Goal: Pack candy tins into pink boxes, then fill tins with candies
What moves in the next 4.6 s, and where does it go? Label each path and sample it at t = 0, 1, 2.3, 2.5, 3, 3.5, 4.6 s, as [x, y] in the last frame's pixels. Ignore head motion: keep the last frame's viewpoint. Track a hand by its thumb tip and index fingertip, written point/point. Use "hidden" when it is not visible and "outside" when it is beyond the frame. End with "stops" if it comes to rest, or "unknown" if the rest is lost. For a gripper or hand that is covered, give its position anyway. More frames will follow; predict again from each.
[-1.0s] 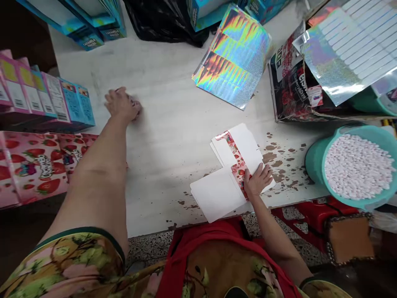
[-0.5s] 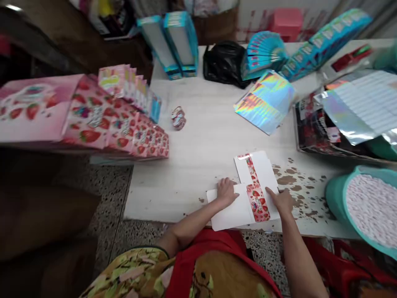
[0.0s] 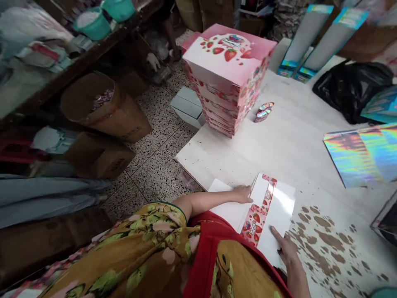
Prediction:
stack of flat strawberry-print box blanks: [257, 215] [219, 46] [231, 61] stops
stack of rainbow holographic sheets: [363, 155] [363, 155] [363, 155] [363, 155] [384, 162] outside outside
left hand: [254, 203]/[251, 194] [200, 3]/outside [293, 173]/[303, 162] [316, 157]/[317, 150] [349, 146]/[342, 135] [362, 146]/[365, 139] outside
right hand: [271, 228]/[272, 226] [259, 22]/[262, 26] [315, 196]/[318, 200] [329, 210]/[344, 216] [322, 208]/[335, 213] [320, 207]/[334, 212] outside

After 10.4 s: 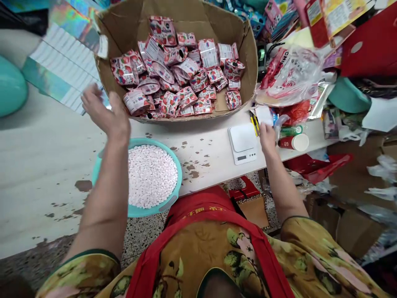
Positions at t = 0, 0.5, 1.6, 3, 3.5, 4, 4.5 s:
white digital scale: [244, 143] [220, 137] [202, 143] [204, 151] stops
left hand: [117, 100]/[102, 87] [218, 129]/[210, 126] [215, 165]/[213, 163] [163, 161]/[158, 152] [160, 161]/[155, 157] [114, 168]/[135, 163] [108, 168]/[122, 171]
right hand: [260, 122]/[256, 127] [232, 145]/[230, 148] [221, 149]/[218, 148] [229, 152]/[230, 147] unknown

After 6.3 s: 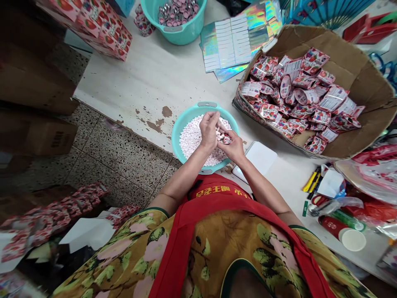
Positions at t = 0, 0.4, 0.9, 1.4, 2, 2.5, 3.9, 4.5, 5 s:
oval strawberry-print candy tin: [225, 138] [228, 139] [228, 137] [222, 135] [266, 159] [262, 159] stops
oval strawberry-print candy tin: hidden hidden hidden hidden hidden [268, 111] [215, 142] [220, 142] [223, 144]
left hand: [221, 109]/[220, 118] [223, 109]/[222, 119] [218, 104]/[221, 113] [220, 131]/[222, 128] [226, 134]/[221, 129] [218, 126]/[214, 131] [215, 115]/[212, 128] [223, 114]/[219, 127] [226, 112]/[227, 124]
right hand: [216, 141]/[219, 133] [218, 141]/[220, 134] [219, 139]/[222, 132] [217, 140]/[218, 132] [261, 160]/[266, 156] [260, 115]/[268, 105] [207, 144]/[213, 138] [212, 144]/[217, 137] [215, 143]/[219, 136]

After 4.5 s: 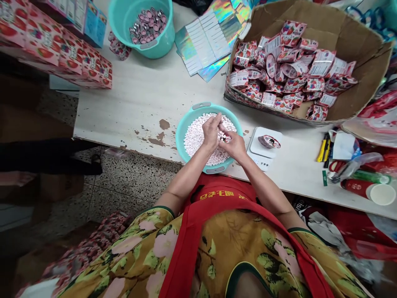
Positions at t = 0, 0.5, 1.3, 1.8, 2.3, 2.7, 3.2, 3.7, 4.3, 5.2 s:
oval strawberry-print candy tin: [269, 142] [269, 142] [269, 142] [269, 142] [269, 142] [271, 144] [213, 126] [221, 137] [228, 145] [248, 156]
oval strawberry-print candy tin: [225, 137] [228, 138] [239, 144] [220, 143] [248, 165] [294, 165] [271, 141] stops
left hand: [221, 110]/[220, 123] [224, 108]/[227, 118] [224, 133]/[219, 136] [210, 112]/[211, 127] [218, 125]/[215, 127] [271, 148]/[279, 143] [212, 113]/[217, 119] [217, 126]/[220, 132] [227, 125]/[225, 129] [225, 125]/[224, 129]
right hand: [218, 142]/[219, 135] [219, 141]/[221, 132] [232, 146]/[235, 137] [214, 145]/[214, 136] [243, 168]/[245, 157] [287, 163]/[295, 159] [271, 143]/[282, 136] [214, 143]/[220, 138] [224, 152]/[232, 144] [240, 162]/[244, 152]

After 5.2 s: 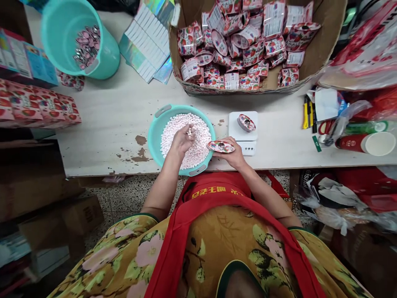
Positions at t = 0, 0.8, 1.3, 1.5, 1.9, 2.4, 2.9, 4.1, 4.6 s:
oval strawberry-print candy tin: [221, 147] [277, 134] [276, 134] [276, 134] [276, 134] [276, 134] [276, 134] [274, 125] [245, 117]
oval strawberry-print candy tin: [246, 123] [246, 123] [248, 121] [229, 118] [196, 138] [240, 123] [247, 124] [226, 103] [136, 113]
left hand: [190, 121]/[191, 125] [220, 111]/[215, 120] [211, 113]/[210, 119] [189, 114]/[195, 121] [186, 123]/[189, 126] [191, 129]/[188, 128] [199, 124]/[200, 125] [220, 109]/[220, 99] [139, 113]/[128, 109]
right hand: [212, 156]/[217, 143] [270, 134]/[280, 135] [243, 125]/[251, 120] [226, 123]/[230, 116] [193, 142]/[198, 134] [231, 131]/[240, 123] [267, 132]/[283, 124] [265, 130]/[274, 126] [253, 89]/[265, 73]

